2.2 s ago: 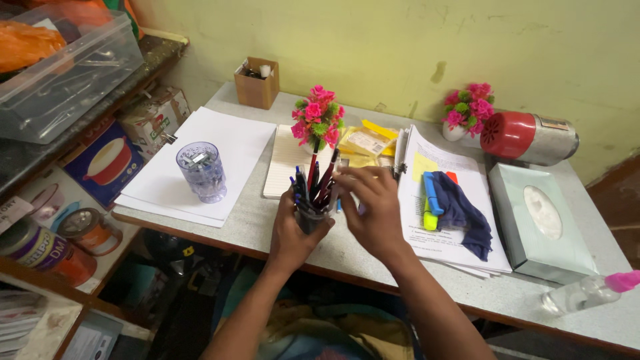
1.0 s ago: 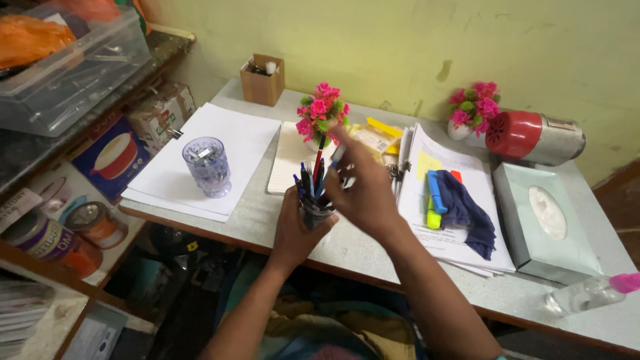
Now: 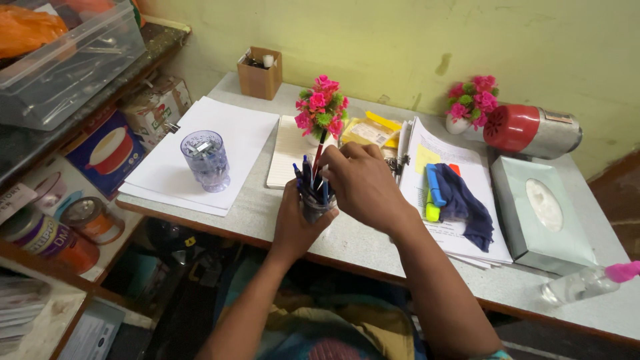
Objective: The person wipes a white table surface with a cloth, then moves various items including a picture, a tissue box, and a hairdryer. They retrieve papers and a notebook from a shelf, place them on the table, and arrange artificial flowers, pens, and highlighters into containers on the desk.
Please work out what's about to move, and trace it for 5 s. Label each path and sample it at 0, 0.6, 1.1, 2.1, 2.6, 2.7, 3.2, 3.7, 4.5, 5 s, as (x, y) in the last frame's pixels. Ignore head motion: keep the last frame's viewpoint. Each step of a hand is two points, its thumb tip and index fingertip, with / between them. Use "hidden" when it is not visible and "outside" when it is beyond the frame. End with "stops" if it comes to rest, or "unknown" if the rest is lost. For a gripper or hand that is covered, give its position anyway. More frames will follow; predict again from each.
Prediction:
clear pen holder with pens: (316, 201) (320, 201) (324, 198) (422, 96) (417, 104) (416, 104) stops
white vase with pink flowers: (321, 111) (321, 111) (321, 111) (321, 111) (321, 111) (321, 111) (321, 111) (321, 111) (309, 102) (318, 118)
left hand: (336, 211)/(312, 180) (339, 217)/(317, 178) (345, 213)/(319, 185) (389, 136)/(376, 110) (385, 137)/(375, 120) (385, 138)/(375, 120) (411, 153)/(397, 122) (318, 190)/(314, 170) (307, 157)/(289, 132) (328, 145)/(315, 126)
right hand: (325, 175)/(326, 165) (323, 177)/(328, 166) (355, 199)/(362, 171) (410, 98)/(432, 87) (401, 110)/(418, 106) (401, 110)/(423, 103) (415, 110)/(436, 99) (335, 163)/(342, 148) (303, 133)/(325, 120) (347, 167)/(346, 155)

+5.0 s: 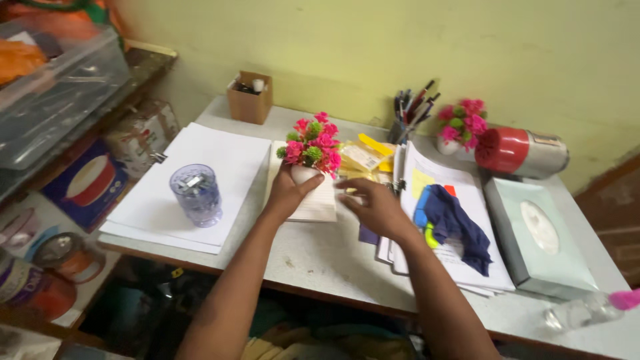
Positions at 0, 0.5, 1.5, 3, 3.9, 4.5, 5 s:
white vase with pink flowers: (310, 151) (336, 177) (339, 195) (328, 188) (333, 184) (296, 130) (293, 118)
dark blue cloth: (456, 225) (465, 225) hidden (343, 210) (353, 209) (345, 231) (345, 231)
left hand: (321, 176)/(306, 156) (332, 185)/(341, 187) (338, 207)/(350, 200) (329, 201)/(340, 195) (337, 198)/(337, 187) (307, 149)/(293, 133) (298, 142)/(289, 127)
right hand: (341, 200)/(339, 186) (478, 216)/(495, 223) (336, 234)/(337, 204) (325, 228)/(346, 195) (338, 223)/(348, 224) (308, 183)/(326, 153) (293, 147)/(294, 128)

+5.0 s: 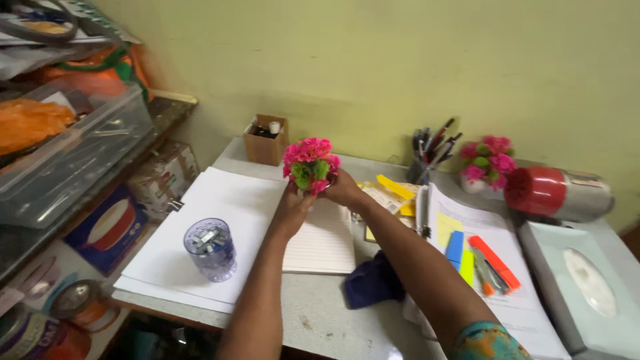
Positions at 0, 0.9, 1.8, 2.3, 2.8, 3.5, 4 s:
white vase with pink flowers: (311, 168) (302, 136) (302, 159) stops
dark blue cloth: (374, 282) (374, 282) (374, 282) (369, 277) (351, 253) (352, 269) (353, 258)
bluish patterned tumbler with small stationery: (211, 250) (211, 250) (211, 250) (212, 245) (296, 269) (329, 272) (327, 264)
left hand: (316, 190)/(307, 174) (308, 208)/(282, 190) (325, 256)/(314, 215) (244, 259)/(168, 245) (324, 287)/(287, 256) (362, 293)/(307, 249) (351, 292)/(310, 239)
right hand: (311, 194)/(312, 174) (298, 153)/(315, 142) (317, 250)/(315, 229) (380, 288)/(393, 278) (359, 261)/(366, 256) (369, 304)/(354, 262) (378, 294)/(355, 250)

